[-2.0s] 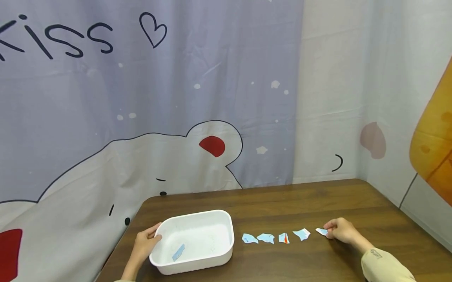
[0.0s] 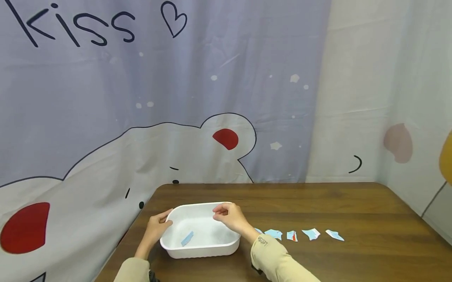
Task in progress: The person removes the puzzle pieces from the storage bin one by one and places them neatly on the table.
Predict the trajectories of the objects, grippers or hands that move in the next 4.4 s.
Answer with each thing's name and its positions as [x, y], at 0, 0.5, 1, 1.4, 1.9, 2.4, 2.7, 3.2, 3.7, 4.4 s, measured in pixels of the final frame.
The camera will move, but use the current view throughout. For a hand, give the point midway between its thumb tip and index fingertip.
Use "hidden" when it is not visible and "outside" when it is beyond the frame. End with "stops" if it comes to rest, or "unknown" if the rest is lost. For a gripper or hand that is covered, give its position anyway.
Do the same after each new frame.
light blue oblong puzzle piece: [187, 239] [187, 239] [187, 239] [187, 239] [186, 241] [185, 242] [186, 242] [186, 240] [198, 229] [241, 202]
right hand: [212, 214] [192, 223] [183, 231] [184, 235] [186, 238] [188, 240] [187, 240] [189, 238] [201, 228] [242, 201]

